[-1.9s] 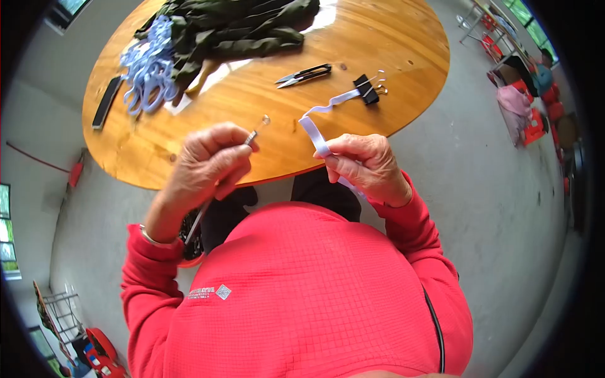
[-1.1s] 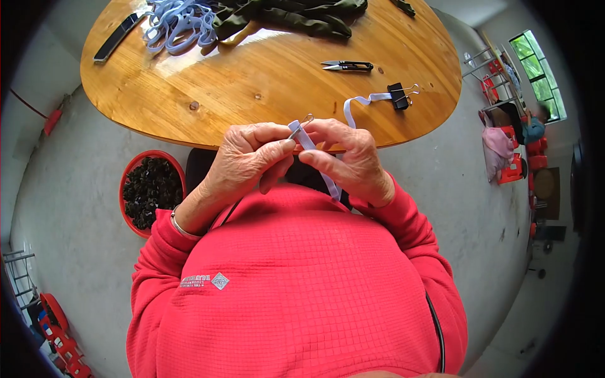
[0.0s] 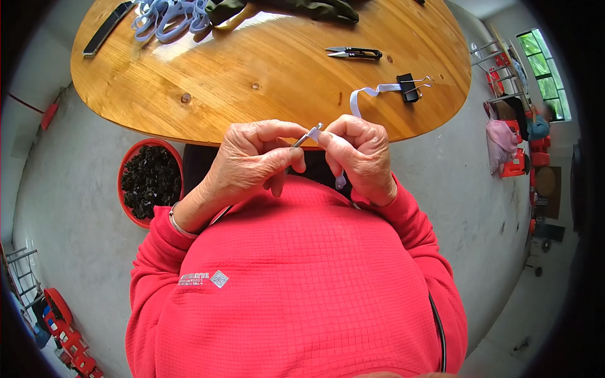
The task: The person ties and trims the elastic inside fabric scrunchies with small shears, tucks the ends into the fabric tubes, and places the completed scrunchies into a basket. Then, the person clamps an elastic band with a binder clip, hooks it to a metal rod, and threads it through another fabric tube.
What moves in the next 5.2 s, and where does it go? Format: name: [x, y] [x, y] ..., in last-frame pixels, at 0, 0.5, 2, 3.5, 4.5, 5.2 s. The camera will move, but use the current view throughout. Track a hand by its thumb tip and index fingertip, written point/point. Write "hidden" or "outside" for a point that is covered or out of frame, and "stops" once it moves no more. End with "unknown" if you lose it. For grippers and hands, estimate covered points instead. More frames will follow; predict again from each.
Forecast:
thin metal threading rod: [227, 211] [298, 141] [304, 163] [137, 153] [331, 3] outside
pale lavender elastic band: [340, 180] [333, 173] [312, 176] [360, 91] [367, 121] [373, 116]
left hand: [298, 151]/[307, 135] [297, 150]/[307, 138] [289, 170]/[295, 171] [274, 144]/[281, 136] outside unknown
right hand: [321, 134]/[323, 148] [316, 134]/[321, 118] [314, 143]/[315, 144] [322, 131]/[322, 133] [355, 62]/[352, 69] [378, 49]/[365, 47]

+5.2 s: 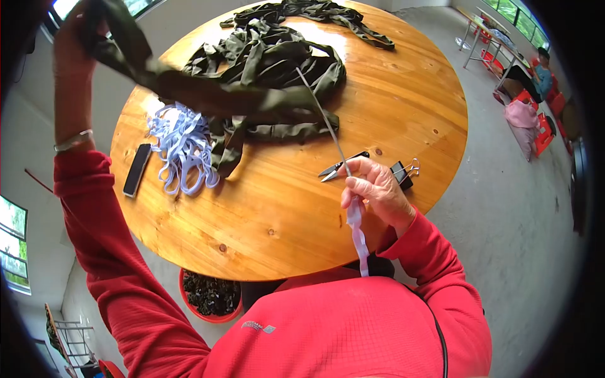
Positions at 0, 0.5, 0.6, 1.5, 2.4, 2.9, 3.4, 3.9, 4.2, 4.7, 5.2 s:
thin metal threading rod: [328, 124] [305, 149] [296, 153] [300, 137] [273, 166] [272, 191] [237, 203] [242, 195] [247, 216] [288, 239] [292, 241]
pale lavender elastic band: [359, 241] [347, 251] [340, 248] [342, 234] [345, 244] [342, 255] [318, 269] [318, 277] [336, 228] [338, 243] [340, 241]
olive green fabric tube: [203, 94] [251, 230] [246, 229] [244, 222] [250, 223] [225, 213] [213, 229] [236, 235] [240, 232] [234, 235] [233, 235]
left hand: [113, 2]/outside [156, 144]/[166, 146] [156, 147]/[165, 151] [152, 172]/[152, 168] [217, 150]/[227, 154] [190, 208]/[197, 190] [200, 233]/[197, 205] [228, 233]/[246, 239] [228, 235]/[237, 232] [217, 238]/[227, 225] [226, 241]/[234, 228]
right hand: [350, 177]/[341, 176] [325, 182]/[322, 185] [312, 180]/[311, 184] [320, 171]/[320, 176] [319, 202]/[320, 207] [332, 222]/[334, 226] [272, 239]/[263, 229] [289, 249]/[285, 243] [300, 263]/[292, 254] [355, 265]/[336, 262] [356, 262]/[338, 259]

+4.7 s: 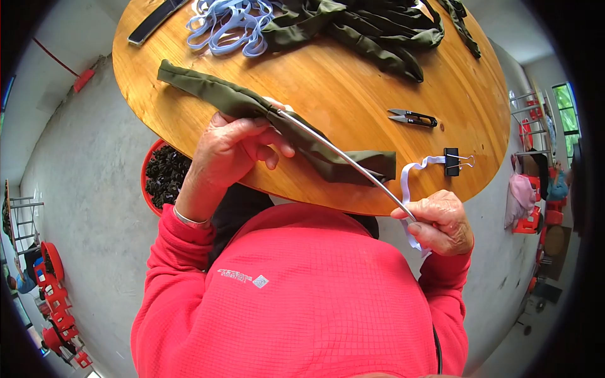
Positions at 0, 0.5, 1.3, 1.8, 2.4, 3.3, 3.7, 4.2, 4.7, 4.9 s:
thin metal threading rod: [348, 160] [347, 165] [348, 170] [344, 172] [342, 109] [276, 96] [308, 89] [313, 92] [341, 104] [345, 159]
pale lavender elastic band: [406, 194] [405, 192] [403, 196] [403, 197] [400, 235] [362, 218] [362, 217] [365, 220] [380, 240] [395, 241]
olive green fabric tube: [279, 123] [276, 123] [278, 132] [278, 132] [287, 145] [289, 132] [293, 134] [298, 139] [288, 131] [278, 123]
left hand: [256, 117]/[281, 106] [268, 126]/[286, 114] [300, 161]/[309, 146] [304, 163]/[312, 142] [312, 183]/[323, 155] [302, 156]/[299, 165] [297, 153]/[293, 172] [304, 161]/[303, 175] [273, 134]/[270, 155] [260, 124]/[259, 147]
right hand: [411, 226]/[399, 215] [409, 222]/[398, 211] [410, 226]/[398, 214] [407, 229]/[395, 218] [394, 197]/[392, 190] [319, 159]/[320, 160] [328, 147]/[328, 156] [329, 147]/[326, 153] [400, 192]/[389, 177] [407, 232]/[398, 219]

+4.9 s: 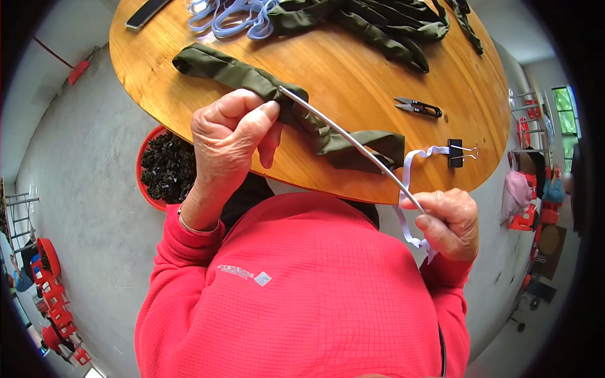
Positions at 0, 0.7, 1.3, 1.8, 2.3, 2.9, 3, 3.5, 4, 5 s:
thin metal threading rod: [356, 144] [358, 157] hidden hidden hidden hidden hidden hidden hidden hidden
pale lavender elastic band: [406, 229] [406, 237] [404, 230] [420, 228] [410, 237] [396, 235] [406, 232] [389, 236] [406, 204] [424, 198]
olive green fabric tube: [288, 104] [302, 108] [340, 69] [315, 43] [333, 127] [362, 150] [351, 142] [339, 144] [330, 111] [292, 162]
left hand: [271, 103]/[270, 127] [302, 128]/[299, 145] [219, 91]/[194, 26] [172, 21]/outside [253, 92]/[266, 79] [338, 152]/[350, 138] [316, 135]/[336, 110] [310, 140]/[311, 139] [225, 80]/[226, 77] [265, 152]/[257, 142]
right hand: [418, 219]/[410, 205] [398, 211]/[392, 187] [441, 144]/[426, 139] [472, 161]/[460, 154] [413, 174]/[406, 172] [368, 164]/[361, 147] [378, 166]/[374, 161] [350, 163]/[343, 160] [407, 168]/[416, 181] [398, 173]/[396, 168]

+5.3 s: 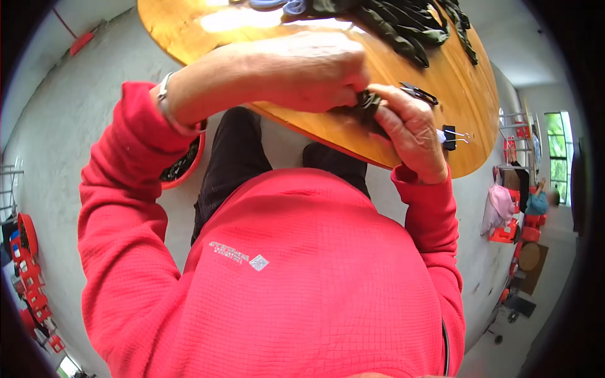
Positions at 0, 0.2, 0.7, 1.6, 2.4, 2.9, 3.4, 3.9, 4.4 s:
pale lavender elastic band: [441, 137] hidden hidden [388, 121] [378, 113] [379, 114] [379, 115] [386, 115] [392, 116]
olive green fabric tube: [367, 106] [336, 91] [376, 72] [361, 70] [361, 69] [394, 128] [347, 78] [389, 57] [342, 75]
left hand: [349, 100]/[338, 89] [297, 53]/[297, 41] [326, 48]/[317, 49] [295, 41]/[290, 44] [335, 54]/[309, 42] [372, 116]/[362, 97] [304, 46]/[292, 35] [365, 46]/[339, 42] [284, 47]/[254, 40]
right hand: [376, 108]/[366, 93] [416, 113]/[403, 103] [423, 90]/[412, 80] [414, 107]/[410, 100] [411, 101]/[412, 104] [410, 112]/[401, 98] [425, 114]/[416, 101] [411, 69]/[407, 45] [387, 82]/[382, 75]

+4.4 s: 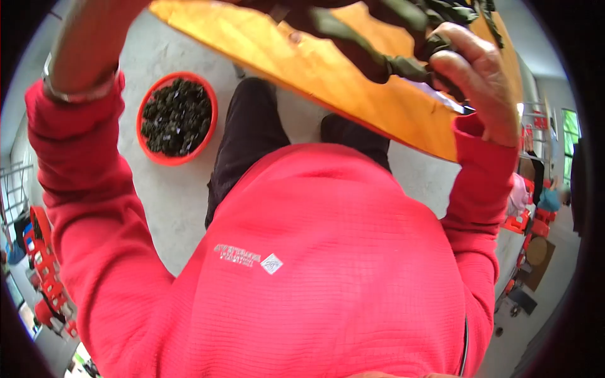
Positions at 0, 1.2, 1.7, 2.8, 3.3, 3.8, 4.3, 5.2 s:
pale lavender elastic band: [441, 97] hidden [420, 71] [388, 59] [395, 75] [399, 83] [400, 78] [402, 69]
olive green fabric tube: [383, 43] [429, 34] [414, 48] [410, 64] [407, 59] [406, 64] [394, 70] [414, 53]
left hand: [313, 3]/outside outside/[351, 7] [394, 41]/[372, 44] [402, 39]/[393, 44] [394, 49]/[397, 48] [382, 49]/[373, 63] [350, 36]/[337, 47] [390, 15]/[389, 36]
right hand: [431, 56]/[423, 48] [486, 79]/[480, 76] [445, 64]/[436, 43] [422, 66]/[413, 52] [430, 75]/[419, 62] [420, 77]/[414, 60] [438, 117]/[432, 99] [448, 88]/[437, 71]

